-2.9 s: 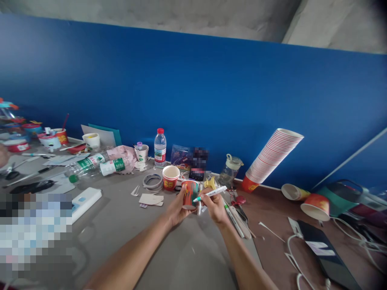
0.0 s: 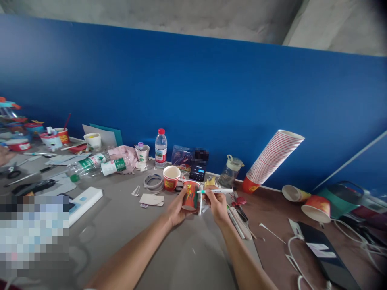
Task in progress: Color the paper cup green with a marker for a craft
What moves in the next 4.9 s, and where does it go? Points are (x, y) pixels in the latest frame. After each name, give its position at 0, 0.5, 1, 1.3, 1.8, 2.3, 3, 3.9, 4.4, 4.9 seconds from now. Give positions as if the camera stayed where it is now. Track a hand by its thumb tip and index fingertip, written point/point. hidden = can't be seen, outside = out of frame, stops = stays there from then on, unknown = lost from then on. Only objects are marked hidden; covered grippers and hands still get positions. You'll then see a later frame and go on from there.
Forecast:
red paper cup with green coloring: (191, 196) (191, 197) (193, 198) (194, 199) (193, 198) (192, 198) (192, 198) (192, 198) (192, 198) (194, 205)
white marker with green tip: (216, 191) (218, 193) (222, 196) (219, 193) (210, 179) (206, 179) (211, 179) (211, 177) (209, 178) (207, 179)
left hand: (187, 187)/(195, 191) (187, 187)/(195, 193) (189, 188)/(197, 193) (190, 189)/(199, 193) (187, 187)/(198, 192) (187, 187)/(198, 194) (186, 186)/(199, 193) (188, 187)/(197, 193) (187, 186)/(198, 193) (188, 191)/(199, 200)
right hand: (206, 190)/(204, 193) (208, 188)/(206, 189) (216, 188)/(216, 182) (213, 187)/(214, 180) (208, 175)/(208, 168) (204, 176)/(203, 168) (208, 176)/(207, 167) (208, 175)/(210, 165) unknown

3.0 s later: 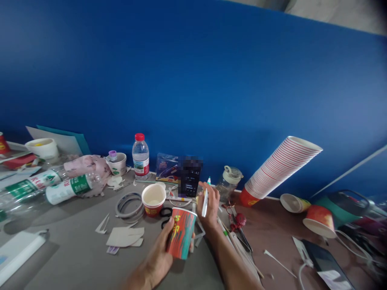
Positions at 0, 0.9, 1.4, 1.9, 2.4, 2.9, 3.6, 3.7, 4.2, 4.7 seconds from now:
red paper cup with green coloring: (181, 234) (181, 234) (182, 232) (184, 249) (182, 258) (178, 268) (183, 265) stops
white marker with green tip: (206, 199) (204, 196) (203, 200) (201, 205) (208, 217) (206, 225) (212, 230) stops
black smartphone with lit screen: (190, 177) (190, 177) (190, 177) (190, 177) (190, 177) (190, 177) (190, 178) (190, 177) (180, 180) (179, 181)
left hand: (172, 216)/(190, 223) (175, 218)/(189, 224) (174, 216)/(189, 221) (175, 229)/(191, 237) (173, 240)/(189, 245) (164, 257)/(193, 252) (169, 255)/(189, 255) (170, 254)/(190, 255) (172, 254)/(191, 254) (174, 251)/(191, 256)

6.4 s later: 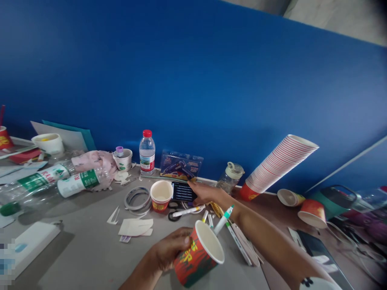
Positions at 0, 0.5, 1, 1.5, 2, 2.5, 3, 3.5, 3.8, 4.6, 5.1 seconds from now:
black smartphone with lit screen: (184, 192) (187, 191) (186, 177) (187, 177) (189, 177) stops
left hand: (188, 241)/(202, 241) (190, 242)/(204, 242) (188, 242)/(202, 239) (189, 242)/(203, 240) (190, 242)/(207, 247) stops
right hand: (194, 206)/(186, 185) (190, 190)/(188, 179) (190, 175)/(191, 171) (190, 177)/(191, 170) (208, 176)/(205, 169) (187, 197)/(184, 186) (187, 192)/(187, 182) (187, 193)/(188, 180) (189, 195)/(189, 182) stops

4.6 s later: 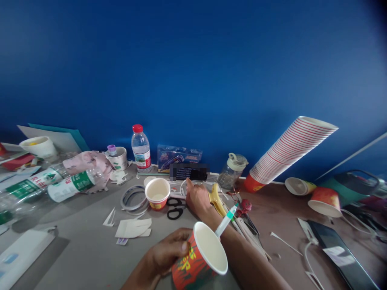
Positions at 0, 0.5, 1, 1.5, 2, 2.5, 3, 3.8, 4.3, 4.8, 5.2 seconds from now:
right hand: (190, 189)/(188, 179) (190, 188)/(187, 180) (190, 186)/(188, 176) (191, 187)/(190, 174) (190, 188)/(187, 182) (190, 189)/(188, 188) (189, 192)/(188, 193) (189, 191)/(187, 192) (192, 185)/(189, 178) (194, 182)/(191, 172) (194, 182)/(191, 174)

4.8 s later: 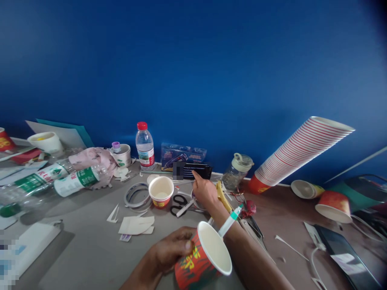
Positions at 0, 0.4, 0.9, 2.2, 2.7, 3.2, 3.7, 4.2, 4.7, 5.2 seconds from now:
right hand: (197, 181)/(195, 171) (197, 181)/(194, 173) (197, 181)/(194, 172) (198, 179)/(196, 169) (197, 183)/(193, 179) (196, 184)/(192, 178) (196, 186)/(192, 182) (194, 188)/(192, 181) (196, 186)/(195, 180) (197, 186)/(197, 179)

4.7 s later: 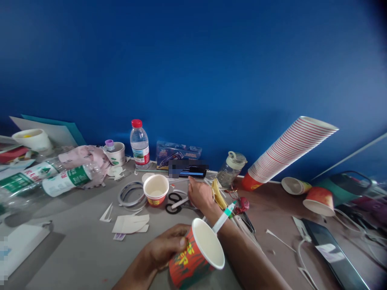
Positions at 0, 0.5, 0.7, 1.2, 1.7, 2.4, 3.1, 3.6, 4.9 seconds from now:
black smartphone with lit screen: (188, 169) (188, 169) (188, 169) (188, 170) (187, 169) (185, 169) (185, 188) (186, 187) (191, 164)
right hand: (191, 184)/(191, 178) (192, 184)/(192, 178) (193, 184)/(193, 175) (209, 173)/(204, 168) (208, 175)/(203, 170) (199, 167)/(193, 160) (183, 165)/(182, 163) (187, 184)/(178, 176) (197, 161)/(197, 164)

